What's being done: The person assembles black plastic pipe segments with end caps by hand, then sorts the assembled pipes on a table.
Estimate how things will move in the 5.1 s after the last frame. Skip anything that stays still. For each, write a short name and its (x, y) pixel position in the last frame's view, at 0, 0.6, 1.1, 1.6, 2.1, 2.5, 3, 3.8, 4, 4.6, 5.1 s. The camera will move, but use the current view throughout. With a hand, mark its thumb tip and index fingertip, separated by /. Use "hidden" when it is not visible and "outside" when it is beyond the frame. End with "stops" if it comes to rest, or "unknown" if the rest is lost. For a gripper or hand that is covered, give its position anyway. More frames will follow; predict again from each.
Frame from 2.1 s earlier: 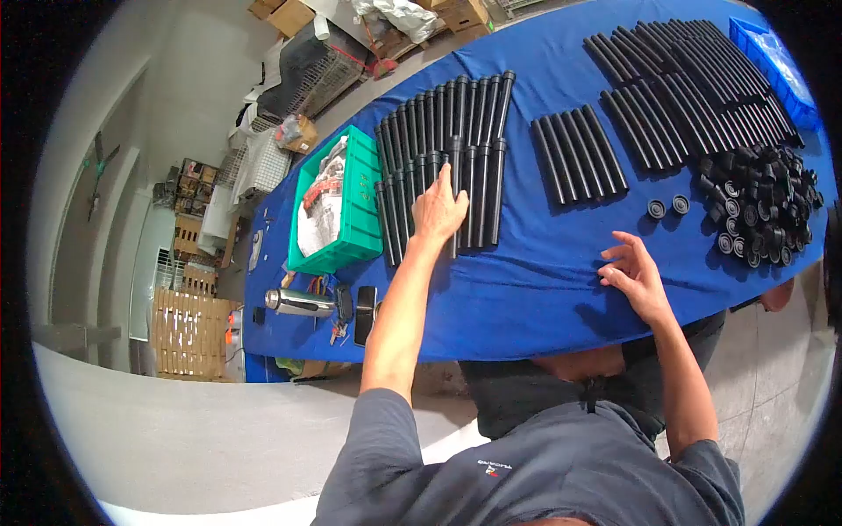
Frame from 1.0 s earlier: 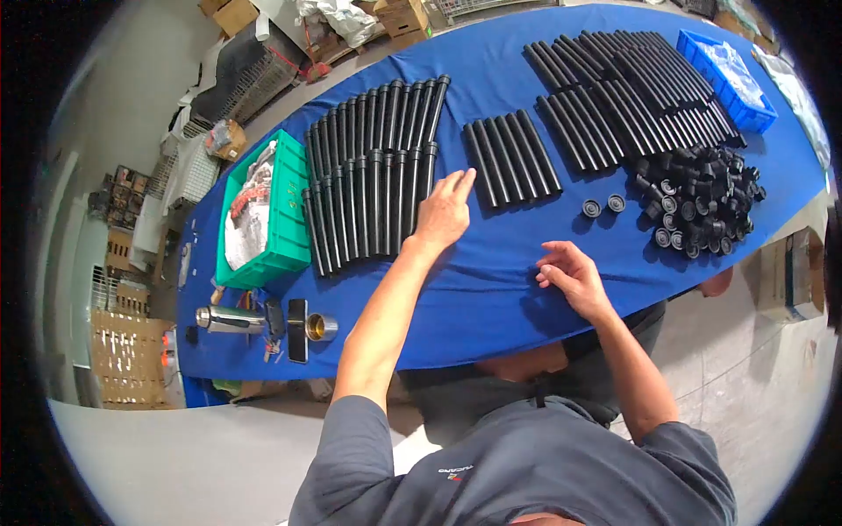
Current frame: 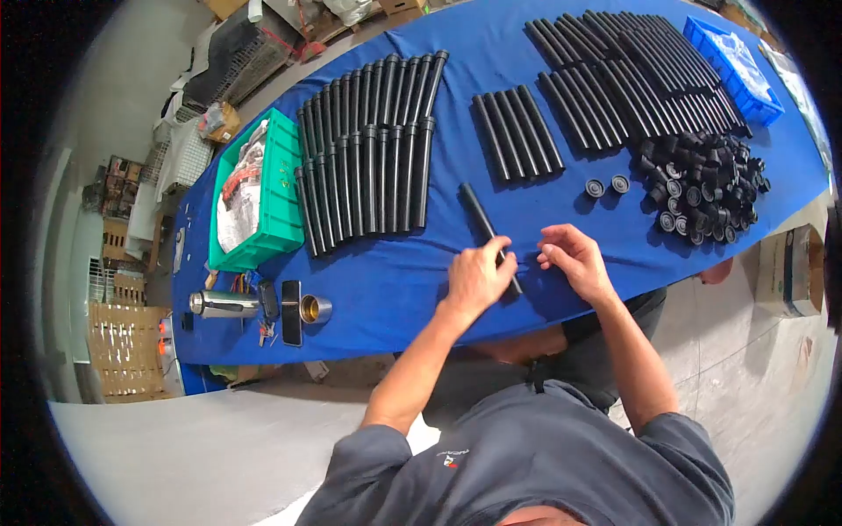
black plastic pipe: (491, 238) (473, 269) (470, 271) (484, 278) (483, 262) (480, 272) (475, 286) (440, 251) stops
black plastic end cap: (593, 189) (593, 189) (593, 189) (593, 189) (593, 189) (593, 189) (593, 189) (540, 227) (514, 249) stops
left hand: (511, 255)/(505, 243) (493, 276)/(475, 256) (488, 275)/(466, 259) (498, 288)/(483, 267) (436, 258)/(450, 243) (471, 275)/(478, 254) (455, 291)/(475, 279) (474, 254)/(472, 238) (480, 255)/(477, 240) (486, 253)/(483, 241) (487, 252)/(485, 241)
right hand: (546, 247)/(541, 235) (582, 214)/(584, 181) (571, 218)/(568, 193) (524, 279)/(523, 253) (529, 277)/(533, 240) (520, 279)/(516, 261) (508, 298)/(502, 277) (543, 239)/(549, 215) (516, 259)/(518, 235) stops

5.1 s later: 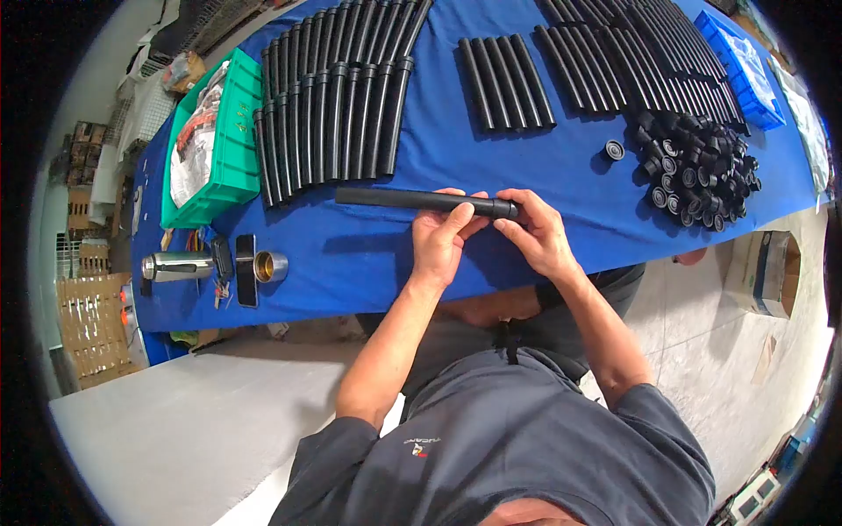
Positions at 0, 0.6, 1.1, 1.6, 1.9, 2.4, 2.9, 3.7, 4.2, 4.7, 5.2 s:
black plastic pipe: (417, 201) (439, 211) (437, 209) (436, 211) (436, 210) (442, 214) stops
black plastic end cap: (507, 210) (526, 220) (526, 222) (525, 221) (523, 228) (525, 231) (527, 239) (524, 239) (523, 248) stops
left hand: (465, 206)/(463, 193) (445, 214)/(449, 198) (442, 212)/(444, 194) (442, 212)/(445, 198) (441, 213)/(443, 198) (448, 215)/(445, 199) (439, 214)/(444, 201) stops
right hand: (499, 224)/(502, 197) (506, 228)/(510, 206) (503, 237)/(509, 208) (502, 235)/(506, 213) (501, 242)/(507, 211) (504, 240)/(505, 219) (503, 249)/(510, 223) (500, 250)/(504, 232) (499, 258)/(505, 233) stops

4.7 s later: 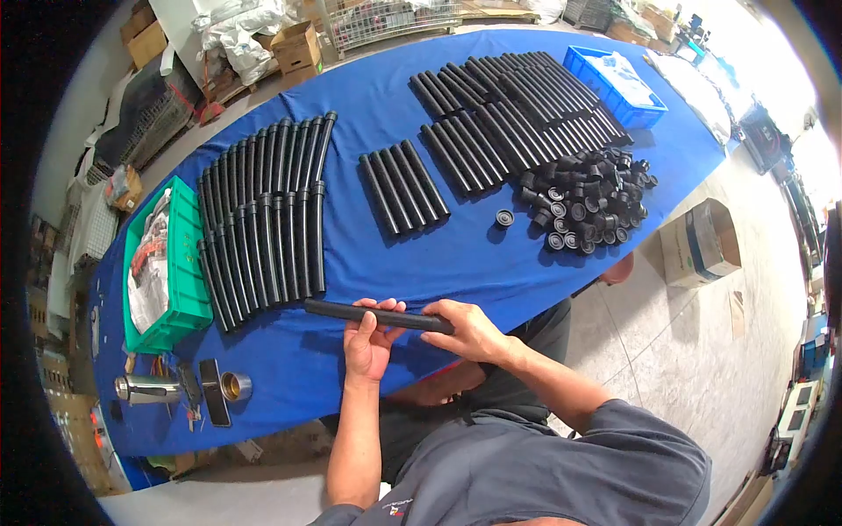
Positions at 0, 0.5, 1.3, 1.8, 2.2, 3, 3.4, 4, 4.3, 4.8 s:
right hand: (424, 335)/(426, 313) (427, 338)/(426, 315) (427, 343)/(428, 321) (430, 340)/(430, 318) (429, 343)/(431, 327) (427, 339)/(427, 294) outside (529, 496)/(506, 511) (435, 347)/(431, 307) (428, 343)/(429, 321)

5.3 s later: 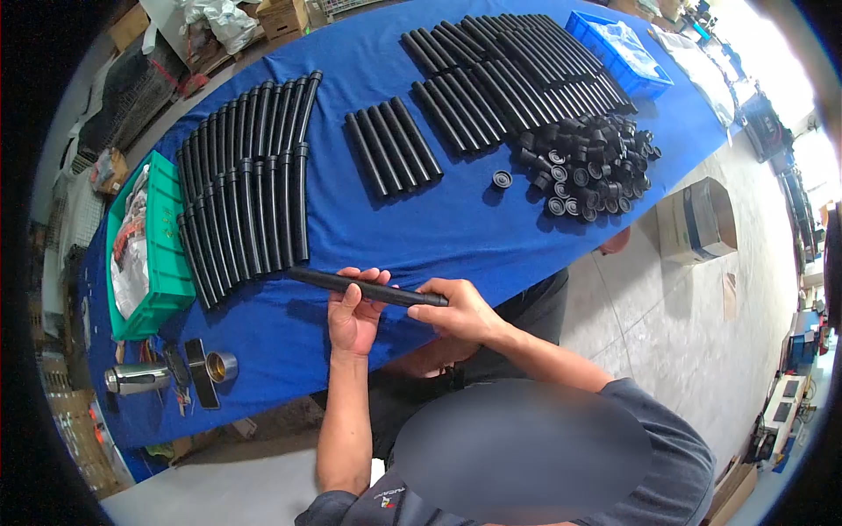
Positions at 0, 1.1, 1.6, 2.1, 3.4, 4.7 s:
black plastic pipe: (360, 288) (360, 287) (359, 288) (361, 289) (357, 279) (385, 287)
black plastic end cap: (435, 301) (436, 298) (433, 299) (433, 301) (437, 275) (439, 269)
left hand: (353, 286)/(355, 272) (359, 286)/(360, 273) (355, 286)/(359, 273) (356, 285)/(359, 273) (353, 279)/(351, 257) (397, 293)/(394, 272)
right hand: (414, 316)/(417, 303) (418, 310)/(419, 290) (418, 314)/(420, 290) (416, 314)/(417, 287) (416, 287)/(412, 264) (427, 288)/(421, 266)

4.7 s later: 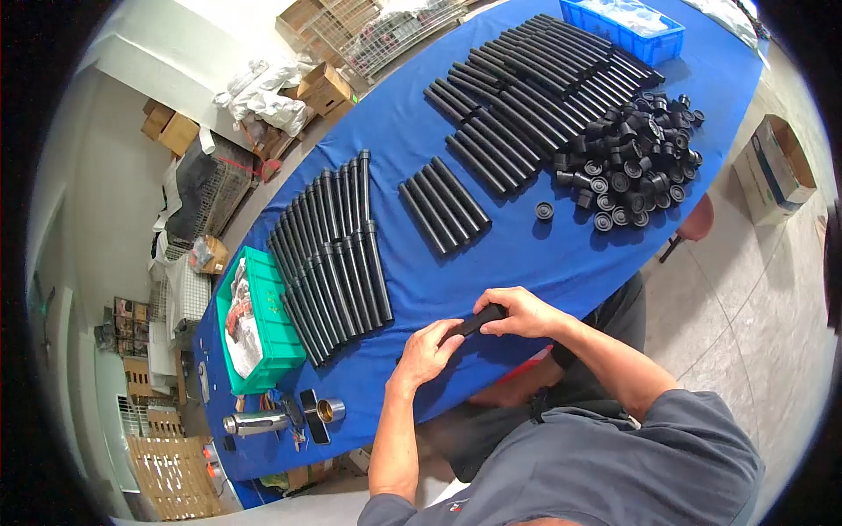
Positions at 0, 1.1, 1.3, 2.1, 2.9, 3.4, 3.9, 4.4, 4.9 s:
black plastic pipe: (450, 335) (442, 339) (438, 342) (406, 337) (403, 325) (400, 331) (402, 332) (402, 331) (406, 315)
black plastic end cap: (495, 313) (484, 314) (482, 314) (429, 296) (444, 283) (440, 292) (441, 292) (441, 292) (439, 270)
left hand: (463, 339)/(460, 320) (463, 342)/(458, 326) (463, 342)/(454, 323) (426, 333)/(414, 316) (396, 343)/(391, 324) (397, 347)/(392, 333) (397, 348)/(393, 333) (395, 349)/(391, 333) (444, 350)/(441, 342)
right hand: (484, 332)/(478, 312) (485, 330)/(478, 309) (484, 326)/(480, 311) (444, 315)/(435, 303) (438, 315)/(427, 299) (443, 324)/(435, 310) (442, 325)/(435, 311) (443, 325)/(431, 309) (438, 298)/(436, 297)

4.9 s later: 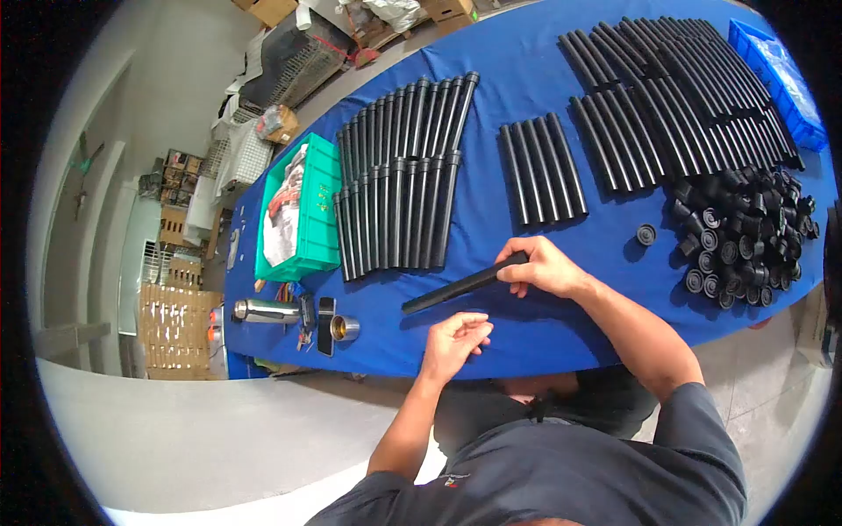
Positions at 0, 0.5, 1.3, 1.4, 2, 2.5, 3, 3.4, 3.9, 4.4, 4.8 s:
black plastic pipe: (460, 285) (444, 260) (476, 111) stops
black plastic end cap: (518, 259) (493, 219) (487, 72) (488, 72) stops
black plastic end cap: (645, 234) (645, 234) (645, 234) (645, 234) (645, 234) (645, 234) (589, 231) (516, 229) (546, 279) stops
left hand: (482, 328)/(482, 316) (444, 274)/(438, 252) (481, 109)/(468, 106) (483, 111)/(469, 104) (486, 113)/(465, 107) (485, 115)/(461, 106) (646, 253)/(652, 230) (517, 238)/(513, 206) (547, 285)/(545, 255) (514, 216)/(513, 193) (513, 190)/(491, 174)
right hand: (501, 275)/(499, 271) (500, 269)/(493, 242) (495, 277)/(485, 265) (495, 277)/(485, 265) (495, 278)/(486, 267) (494, 280)/(486, 268) (506, 280)/(494, 279) (506, 255)/(502, 261) (578, 191)/(557, 193) stops

